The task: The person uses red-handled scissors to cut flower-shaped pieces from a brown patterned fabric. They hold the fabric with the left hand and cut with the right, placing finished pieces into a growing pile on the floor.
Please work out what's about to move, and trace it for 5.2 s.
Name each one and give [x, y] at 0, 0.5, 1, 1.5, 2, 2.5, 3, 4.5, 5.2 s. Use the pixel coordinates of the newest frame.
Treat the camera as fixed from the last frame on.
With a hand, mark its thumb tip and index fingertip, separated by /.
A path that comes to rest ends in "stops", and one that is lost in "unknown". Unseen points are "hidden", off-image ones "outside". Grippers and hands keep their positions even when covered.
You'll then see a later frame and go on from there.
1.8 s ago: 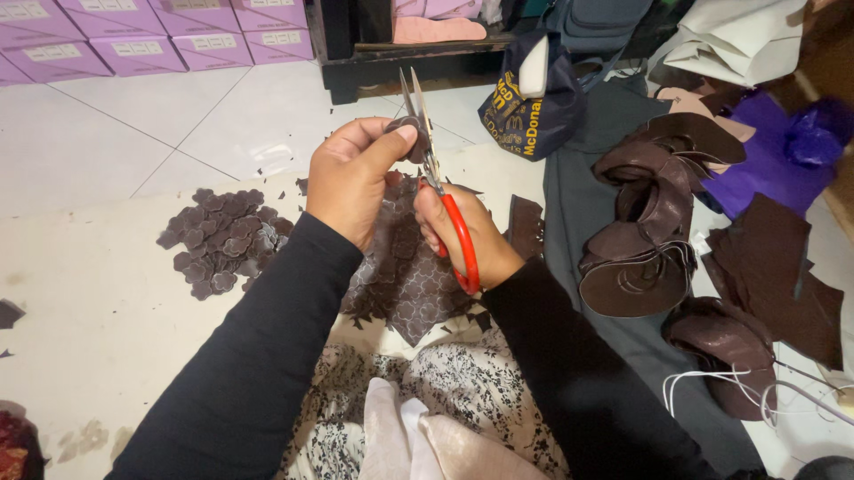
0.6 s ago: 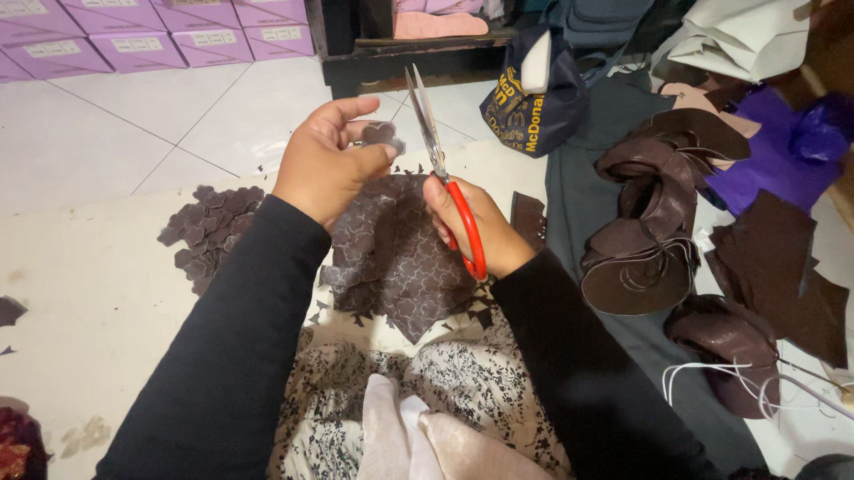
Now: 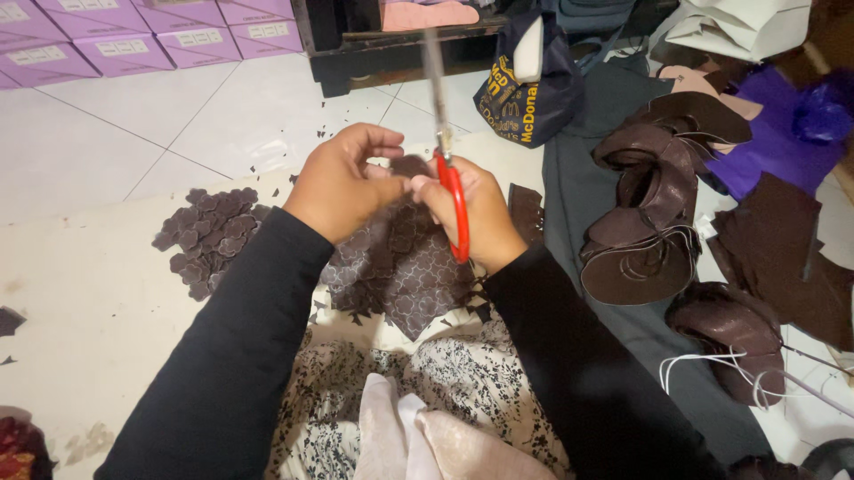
red-handled scissors: [446, 155] [420, 175] [414, 183] [419, 180] [416, 177] [411, 185] [423, 178] [441, 156] [460, 152]
small brown flower cutout: [408, 171] [380, 128] [366, 114] [371, 113] [366, 107] [354, 116] [374, 118] [361, 131] hidden
left hand: [407, 185]/[400, 143] [369, 130]/[365, 141] [360, 116]/[355, 126] [366, 115]/[363, 126] [363, 111]/[360, 120] [361, 113]/[358, 117] [380, 118]/[376, 111] [361, 112]/[363, 98] [256, 173]/[198, 165]
right hand: [419, 181]/[417, 180] [402, 199]/[410, 215] [401, 197]/[414, 225] [407, 187]/[424, 223] [406, 186]/[416, 221] [401, 195]/[418, 228] [412, 190]/[422, 220] [430, 161]/[434, 201] [448, 152]/[453, 196]

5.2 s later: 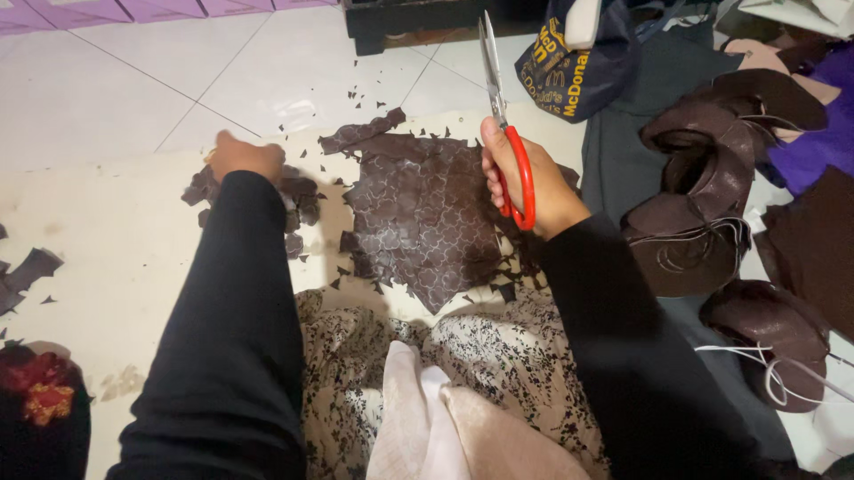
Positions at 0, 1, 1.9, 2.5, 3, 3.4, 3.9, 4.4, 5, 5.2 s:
red-handled scissors: [502, 121] [512, 136] [503, 110] [488, 98] [449, 145] [457, 144] [460, 147] stops
brown fabric scrap with flower outlines: hidden hidden [463, 124] [435, 99] [400, 62] [425, 72] [425, 77] [427, 80] [421, 71] [420, 72]
left hand: [285, 132]/[226, 120] [390, 226]/[390, 190] [451, 95]/[461, 98] [426, 102]/[427, 98] [393, 78]/[385, 75] [419, 94]/[410, 88] [432, 87]/[417, 72] [435, 88]/[420, 73] [425, 79]/[415, 58] [425, 82]/[413, 57]
right hand: [489, 121]/[489, 170] [497, 144]/[511, 190] [471, 120]/[481, 134] [449, 120]/[462, 122] [419, 168]/[428, 180] [435, 158]/[438, 180] [446, 161]/[441, 187] [456, 154]/[450, 191] [452, 155]/[458, 197] [452, 160]/[459, 197]

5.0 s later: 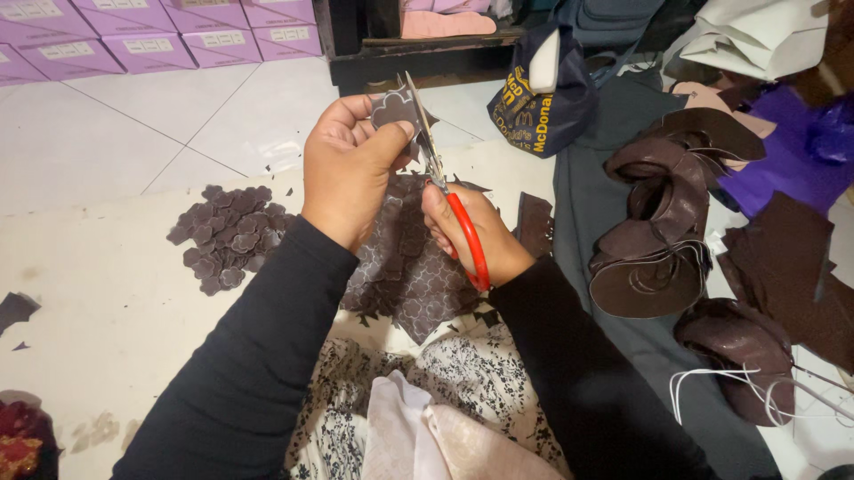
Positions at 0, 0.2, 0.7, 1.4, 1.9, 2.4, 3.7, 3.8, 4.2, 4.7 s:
brown fabric scrap with flower outlines: [399, 116] [398, 117] [400, 124] [399, 127] [404, 129] [418, 131] [414, 133] [414, 132] [414, 133] [405, 130]
left hand: [402, 123]/[393, 105] [403, 125]/[391, 104] [408, 136]/[396, 117] [404, 134]/[391, 132] [406, 137]/[399, 135] [418, 139]/[402, 139] [415, 137]/[410, 133] [415, 135]/[409, 132] [414, 133]/[412, 132] [411, 139]/[398, 118]
right hand: [430, 189]/[437, 227] [430, 193]/[438, 228] [433, 199]/[444, 227] [430, 198]/[439, 231] [434, 196]/[438, 227] [446, 191]/[438, 224] [444, 194]/[446, 225] [443, 194]/[442, 223] [453, 197]/[438, 227] [437, 212]/[443, 229]

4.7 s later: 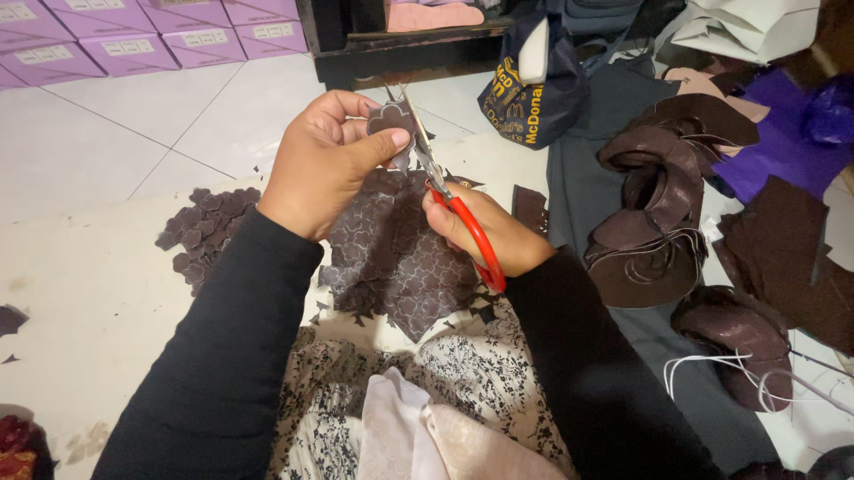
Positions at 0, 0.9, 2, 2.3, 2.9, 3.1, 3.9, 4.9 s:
left hand: [398, 135]/[384, 115] [400, 128]/[379, 112] [408, 128]/[389, 131] [404, 127]/[382, 131] [379, 127]/[368, 119] [380, 125]/[371, 118] [385, 124]/[381, 114] [390, 131]/[369, 86]
right hand: [427, 209]/[435, 226] [432, 196]/[443, 224] [429, 186]/[437, 216] [430, 183]/[438, 218] [423, 191]/[439, 224] [421, 189]/[440, 224] [420, 202]/[430, 218] [425, 196]/[441, 227]

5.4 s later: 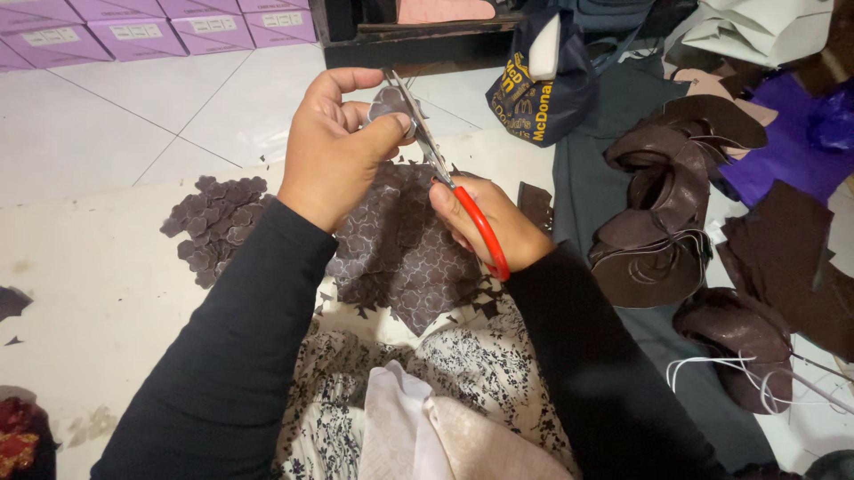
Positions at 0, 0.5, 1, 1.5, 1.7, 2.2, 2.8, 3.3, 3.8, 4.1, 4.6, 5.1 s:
brown fabric scrap with flower outlines: [394, 111] [405, 118] [407, 120] [409, 119] [404, 117] [398, 115] [389, 114] [384, 119] [381, 116] [386, 126] [376, 119] [376, 120]
left hand: [398, 120]/[378, 77] [409, 124]/[405, 120] [408, 117]/[402, 126] [411, 115]/[404, 123] [406, 113]/[398, 120] [398, 107]/[398, 118] [393, 108]/[394, 117] [386, 110]/[386, 119] [386, 111]/[382, 113] [390, 122]/[388, 126] [388, 125]/[386, 116] [388, 133]/[383, 115]
right hand: [438, 186]/[455, 224] [439, 189]/[448, 220] [439, 182]/[444, 216] [433, 175]/[441, 215] [432, 176]/[442, 215] [431, 180]/[443, 218] [429, 182]/[446, 220] [425, 186]/[448, 224] [422, 188]/[447, 223] [424, 193]/[442, 222] [425, 185]/[441, 214] [425, 187]/[433, 212]

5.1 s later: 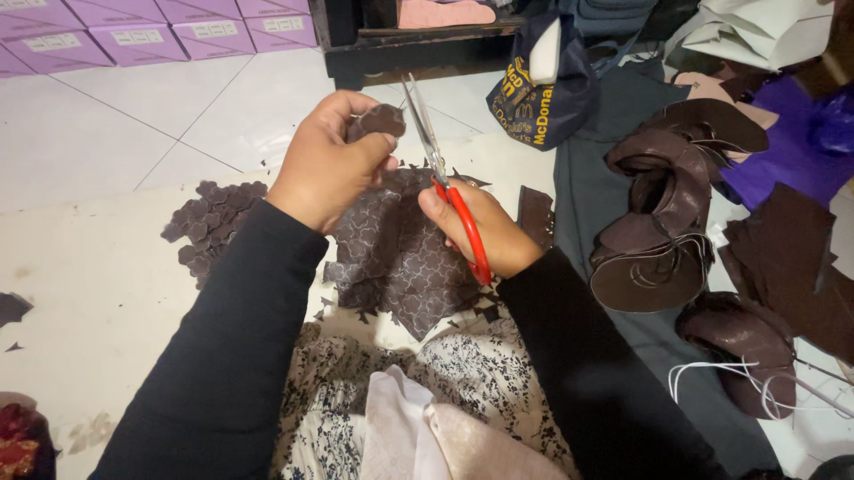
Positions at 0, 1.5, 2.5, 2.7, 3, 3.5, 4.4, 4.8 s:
brown fabric scrap with flower outlines: [378, 125] [380, 109] [386, 106] [382, 105] [379, 105] [384, 105] [400, 122] [408, 124]
left hand: [390, 139]/[384, 120] [390, 123]/[399, 118] [398, 120]/[404, 123] [395, 119]/[403, 123] [390, 119]/[395, 128] [391, 118]/[392, 117] [406, 129]/[400, 129] [412, 127]/[402, 133]

